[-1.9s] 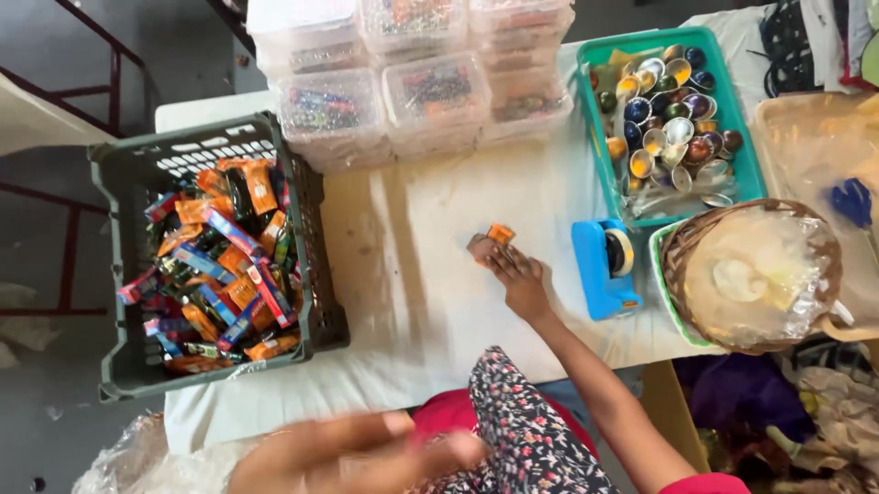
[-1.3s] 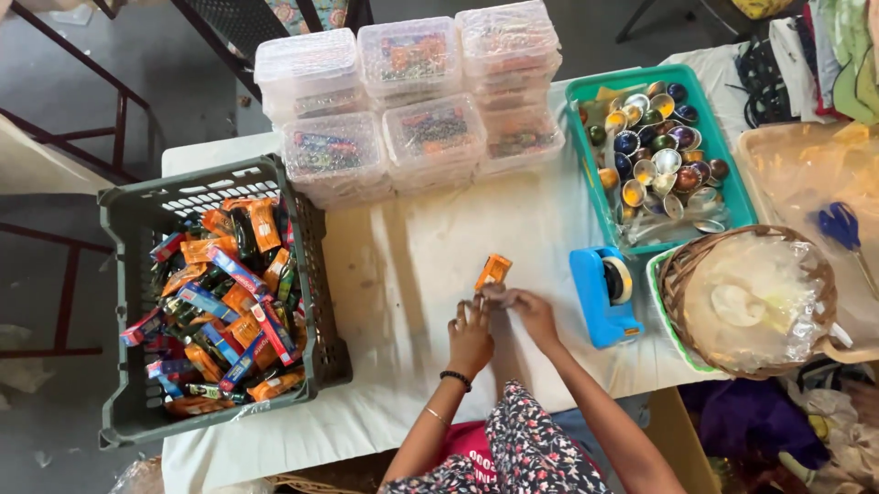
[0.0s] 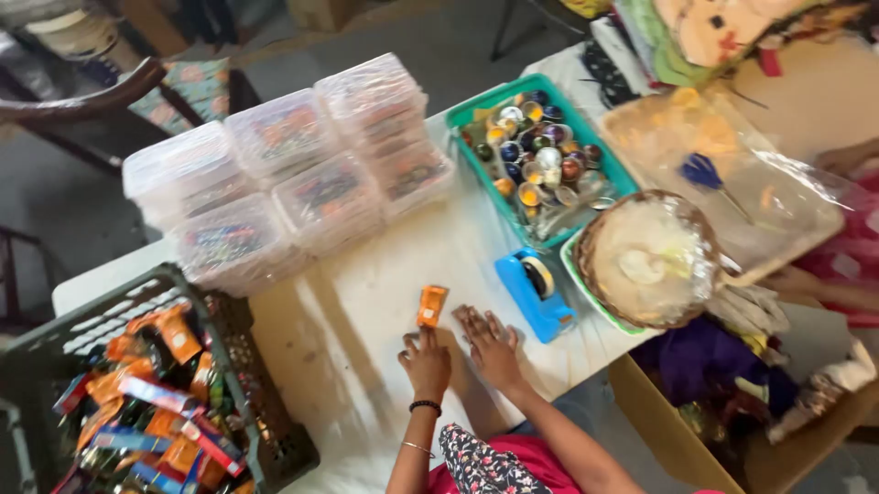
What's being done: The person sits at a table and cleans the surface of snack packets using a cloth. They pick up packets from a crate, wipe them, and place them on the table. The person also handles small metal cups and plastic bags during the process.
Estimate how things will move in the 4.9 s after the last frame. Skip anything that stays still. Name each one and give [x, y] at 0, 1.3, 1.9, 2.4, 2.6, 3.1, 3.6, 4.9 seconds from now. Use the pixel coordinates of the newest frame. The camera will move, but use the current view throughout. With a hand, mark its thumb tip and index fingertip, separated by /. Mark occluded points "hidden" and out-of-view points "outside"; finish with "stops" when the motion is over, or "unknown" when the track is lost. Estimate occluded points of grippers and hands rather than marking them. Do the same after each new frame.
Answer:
orange snack packet: [431, 306] [428, 303] [410, 318] [408, 316] [409, 316] [409, 317] [407, 313] [408, 308]
small brownish wiping cloth: [464, 317] [463, 325] [465, 325] [465, 325] [465, 324] [465, 328] [441, 298] [399, 321]
left hand: [443, 349]/[426, 326] [428, 328]/[421, 322] [405, 334]/[402, 336] [427, 352]/[405, 331] [432, 353]/[409, 331] [433, 354]/[410, 333] [432, 353]/[414, 329] [436, 362]/[417, 341]
right hand: [474, 347]/[465, 317] [474, 352]/[468, 326] [473, 354]/[468, 327] [473, 354]/[469, 328] [473, 354]/[469, 329] [473, 356]/[469, 332] [437, 308]/[422, 286] [399, 361]/[399, 325]

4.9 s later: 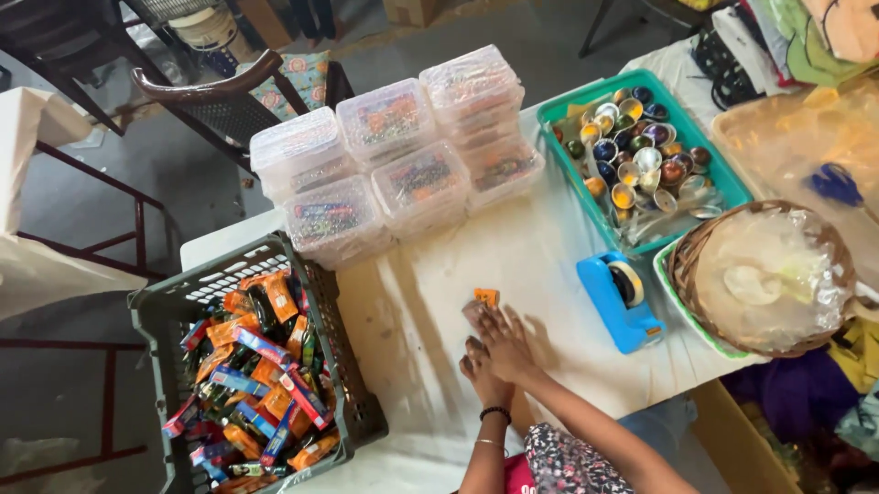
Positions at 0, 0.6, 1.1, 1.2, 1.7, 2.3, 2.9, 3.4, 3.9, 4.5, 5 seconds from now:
orange snack packet: [486, 301] [475, 323] [473, 316] [476, 309] [484, 322] [523, 346] [600, 374] [591, 327] [552, 348] [542, 273] [544, 228]
small brownish wiping cloth: [477, 313] [479, 297] [473, 296] [483, 284] [506, 338] [551, 328] [559, 326] [551, 341] [544, 328] [550, 301] [549, 299]
blue and red snack bar: [264, 347] [264, 347] [264, 347] [264, 347] [264, 347] [264, 347] [264, 347] [264, 347] [264, 347] [264, 347] [274, 311]
left hand: [509, 358]/[490, 334] [507, 359]/[489, 336] [503, 349]/[490, 331] [502, 349]/[486, 326] [495, 344]/[485, 328] [515, 335]/[506, 327] [573, 369]/[560, 338] [563, 344]/[546, 320] [520, 350]/[507, 330] [308, 335]/[284, 337] [278, 333]/[261, 328]
right hand: [473, 352]/[475, 316] [480, 334]/[479, 298] [487, 325]/[473, 298] [489, 313]/[478, 287] [521, 361]/[516, 351] [574, 336]/[562, 334] [548, 310]/[554, 320] [552, 314]/[543, 304] [529, 320]/[529, 328] [545, 285]/[537, 285] [543, 287]/[538, 277]

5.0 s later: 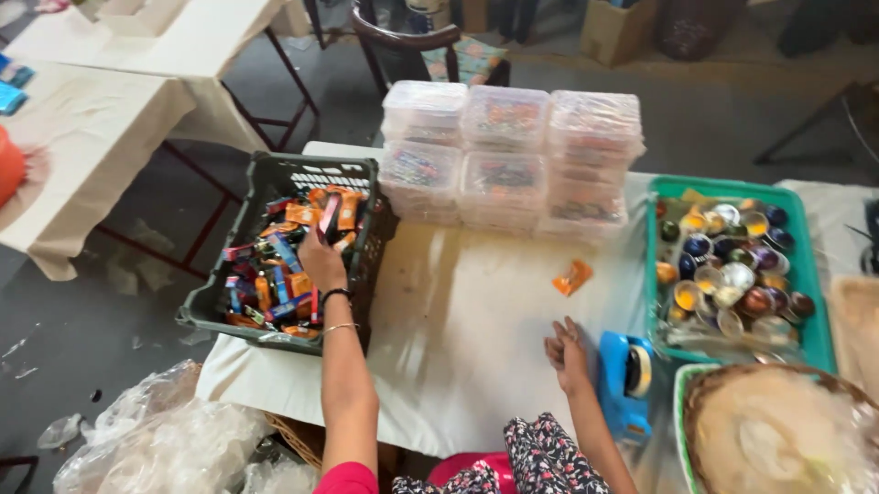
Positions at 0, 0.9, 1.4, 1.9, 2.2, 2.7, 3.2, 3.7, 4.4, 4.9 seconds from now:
small brownish wiping cloth: [558, 346] [558, 385] [566, 383] [508, 342] [536, 338] [522, 340] [511, 338] [507, 338] [530, 341] [511, 341]
blue and red snack bar: [330, 217] [497, 337] [521, 346] [526, 344] [516, 346] [512, 348] [526, 342] [526, 340] [517, 345] [528, 351]
left hand: [324, 235]/[315, 224] [490, 354]/[486, 348] [502, 355]/[498, 341] stops
right hand: [558, 331]/[559, 321] [554, 384]/[559, 366] [560, 378]/[565, 370] [507, 372]/[501, 340] [532, 371]/[529, 333] [529, 371]/[519, 334] [517, 371]/[511, 335] [514, 366]/[505, 335] [526, 374]/[522, 338] [515, 370]/[509, 341]

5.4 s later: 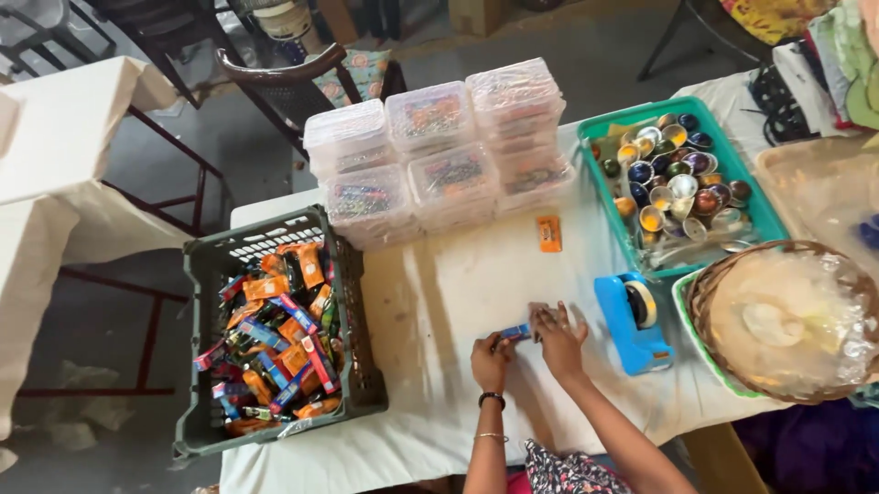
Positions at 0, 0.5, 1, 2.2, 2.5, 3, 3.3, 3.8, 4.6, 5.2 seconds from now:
small brownish wiping cloth: [540, 316] [535, 320] [525, 312] [530, 317] [528, 317] [496, 321] [530, 313] [492, 330] [516, 335] [539, 322]
blue and red snack bar: [516, 332] [509, 334] [507, 328] [505, 335] [501, 334] [514, 324] [506, 331] [510, 322] [497, 333] [507, 323]
left hand: [507, 338]/[500, 333] [501, 341]/[492, 331] [491, 343]/[494, 329] [490, 344]/[493, 330] [491, 340]/[492, 330] [487, 338]/[486, 327] [497, 338]/[494, 331] [483, 338]/[484, 328] stops
right hand: [548, 335]/[535, 316] [543, 338]/[527, 318] [530, 330]/[523, 311] [531, 333]/[519, 313] [530, 338]/[519, 312] [506, 343]/[488, 321] [536, 331]/[519, 310] [501, 350]/[485, 326] [513, 337]/[505, 328] [534, 317]/[536, 304]

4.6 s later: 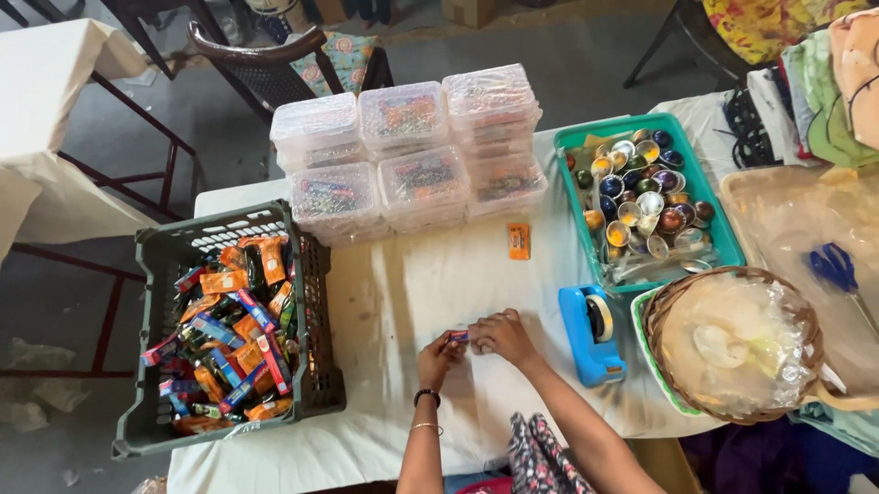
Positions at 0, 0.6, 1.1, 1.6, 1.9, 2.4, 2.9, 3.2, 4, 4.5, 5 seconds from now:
small brownish wiping cloth: [482, 339] [506, 326] [495, 320] [469, 337] [471, 335] [483, 330] [490, 312] [472, 308] [508, 303] [505, 318] [519, 307]
blue and red snack bar: [464, 336] [475, 326] [469, 326] [474, 317] [474, 314] [468, 304] [474, 289] [477, 290] [516, 289] [503, 345] [503, 336]
left hand: [456, 341]/[455, 331] [456, 338]/[456, 332] [455, 339]/[455, 332] [461, 332]/[464, 330] [454, 324]/[458, 326] [464, 324]/[472, 320] [465, 317]/[472, 313] [473, 323]/[483, 320] [503, 336]/[500, 335] [498, 358]/[492, 352] [501, 358]/[492, 353]
right hand: [479, 341]/[471, 331] [502, 321]/[505, 309] [492, 320]/[494, 310] [470, 329]/[472, 328] [472, 332]/[473, 330] [488, 316]/[485, 311] [497, 310]/[492, 295] [494, 306]/[477, 301] [497, 297]/[506, 301] [503, 294]/[503, 304] [522, 291]/[512, 300]

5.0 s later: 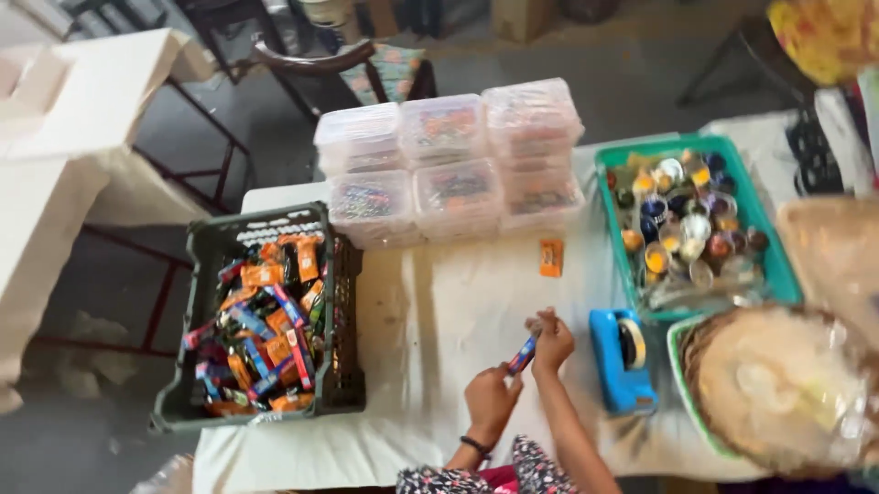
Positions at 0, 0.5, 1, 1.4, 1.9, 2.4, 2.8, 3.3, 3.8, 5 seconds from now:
small brownish wiping cloth: [541, 324] [537, 324] [539, 339] [547, 341] [545, 354] [547, 362] [537, 372] [536, 377] [550, 375] [526, 381]
blue and red snack bar: [523, 354] [521, 287] [524, 246] [525, 258] stops
orange snack packet: [261, 274] [261, 274] [261, 274] [261, 274] [261, 274] [261, 274] [261, 274] [261, 274] [197, 274] [305, 340]
left hand: [520, 376]/[511, 370] [502, 313]/[498, 305] [518, 265]/[512, 280] [505, 328]/[502, 327] [318, 330]/[288, 312] unknown
right hand: [545, 307]/[534, 316] [557, 314]/[540, 316] [554, 324]/[552, 328] [554, 320]/[551, 321] [559, 341]/[552, 337] [551, 348]/[548, 345] [546, 357]/[542, 354] [549, 362]/[547, 360] [559, 358]/[556, 357] [536, 367]/[535, 358]

